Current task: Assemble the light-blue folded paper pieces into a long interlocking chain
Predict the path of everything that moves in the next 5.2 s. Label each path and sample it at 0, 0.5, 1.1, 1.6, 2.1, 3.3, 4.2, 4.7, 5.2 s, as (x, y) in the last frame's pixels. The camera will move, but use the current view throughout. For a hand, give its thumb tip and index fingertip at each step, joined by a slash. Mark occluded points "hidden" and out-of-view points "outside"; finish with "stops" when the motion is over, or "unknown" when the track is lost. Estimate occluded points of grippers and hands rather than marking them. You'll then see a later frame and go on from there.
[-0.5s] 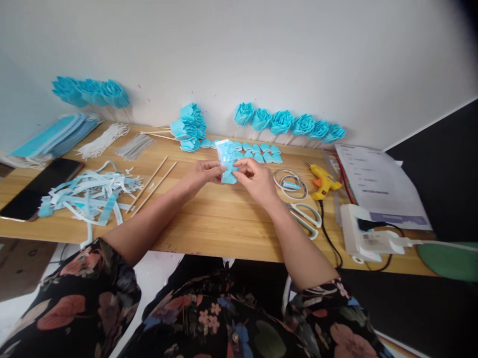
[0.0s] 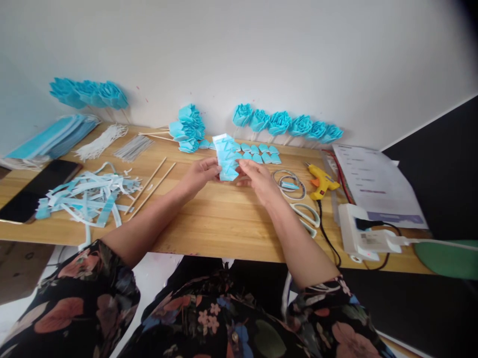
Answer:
left hand: (227, 168)/(229, 168) (231, 171)/(233, 165) (229, 169)/(223, 178) (231, 172)/(224, 181) (228, 169)/(222, 178) (219, 156)/(215, 171) (227, 174)/(220, 181) (225, 176)/(219, 180) (223, 175)/(216, 184)
right hand: (239, 160)/(234, 164) (229, 172)/(238, 179) (234, 167)/(239, 176) (230, 172)/(232, 176) (235, 167)/(236, 178) (230, 173)/(236, 183) (229, 176)/(234, 181) (230, 176)/(238, 182) (231, 179)/(239, 185)

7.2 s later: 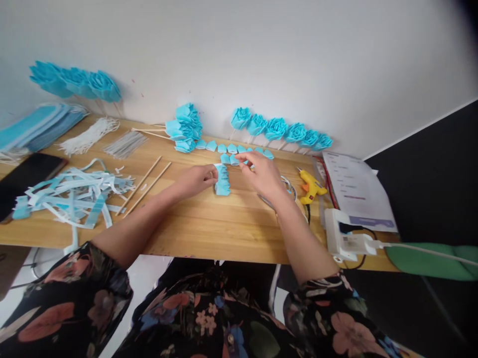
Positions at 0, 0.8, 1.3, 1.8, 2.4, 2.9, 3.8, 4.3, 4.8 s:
light-blue folded petal piece: (226, 158) (222, 151) (221, 171) (226, 170) (225, 172) (225, 180) (228, 163) (222, 164) (222, 165)
left hand: (215, 181)/(215, 181) (215, 159)/(213, 169) (222, 177)/(216, 180) (225, 170)/(218, 179) (225, 179)/(215, 183) (227, 187)/(218, 189) (217, 164)/(212, 171) (222, 172)/(224, 173) (223, 173)/(221, 175)
right hand: (242, 165)/(233, 160) (228, 154)/(227, 156) (227, 167)/(223, 165) (227, 173)/(229, 173) (225, 173)/(228, 181) (225, 172)/(227, 182) (234, 166)/(233, 173) (228, 170)/(227, 172) (227, 173)/(225, 172)

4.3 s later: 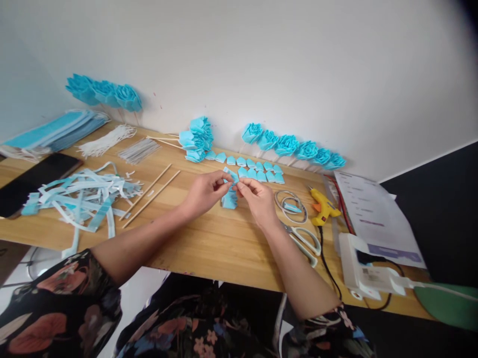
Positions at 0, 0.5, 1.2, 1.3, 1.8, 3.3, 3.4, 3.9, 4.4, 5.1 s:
left hand: (231, 184)/(232, 185) (231, 185)/(229, 187) (230, 185)/(229, 191) (230, 181)/(228, 188) (236, 185)/(228, 189) (231, 186)/(231, 185) (231, 186)/(231, 184) (229, 185)/(231, 186) (173, 147)/(173, 150) (163, 176)/(161, 165)

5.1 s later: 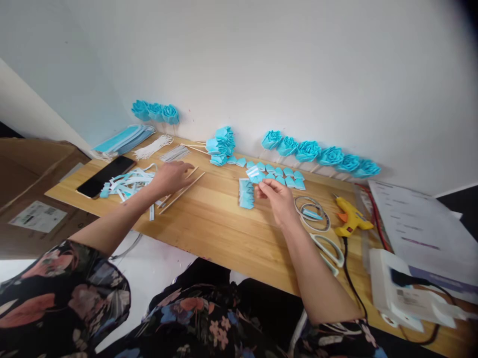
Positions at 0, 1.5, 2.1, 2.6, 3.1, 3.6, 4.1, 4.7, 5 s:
light-blue folded petal piece: (255, 174) (255, 174) (255, 174) (255, 175) (254, 175) (251, 183) stops
thin wooden stick: (181, 185) (188, 191) (176, 188) (188, 193) (192, 193) (198, 194) stops
left hand: (191, 176)/(190, 167) (182, 188)/(183, 191) (170, 179)/(168, 178) (193, 186)/(185, 190) (251, 180)/(246, 181) (253, 184)/(245, 186) (248, 181)/(242, 185) (248, 185)/(249, 184) (250, 186)/(249, 185)

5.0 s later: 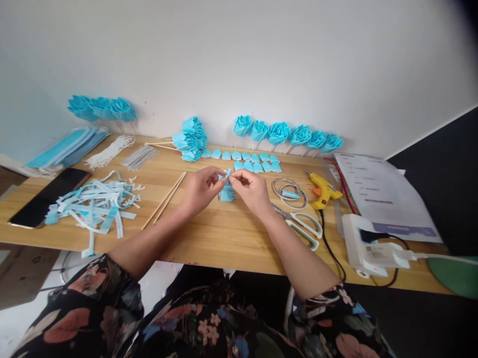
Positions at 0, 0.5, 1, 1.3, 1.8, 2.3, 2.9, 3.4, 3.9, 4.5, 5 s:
left hand: (226, 179)/(225, 178) (224, 178)/(226, 180) (223, 173)/(220, 177) (227, 179)/(219, 183) (222, 177)/(217, 182) (218, 170)/(216, 175) (223, 179)/(224, 179) (222, 180)/(223, 181) (216, 172)/(217, 178) (134, 177)/(134, 167) (224, 167)/(221, 173)

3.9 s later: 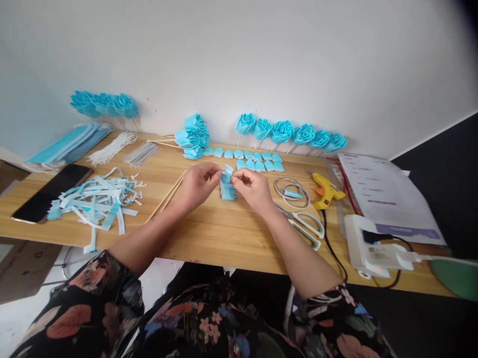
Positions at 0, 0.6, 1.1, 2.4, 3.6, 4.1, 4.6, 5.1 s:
left hand: (218, 170)/(219, 176) (135, 174)/(135, 164) (227, 165)/(223, 171) (226, 170)/(220, 175) (223, 172)/(219, 178) (228, 176)/(228, 178) stops

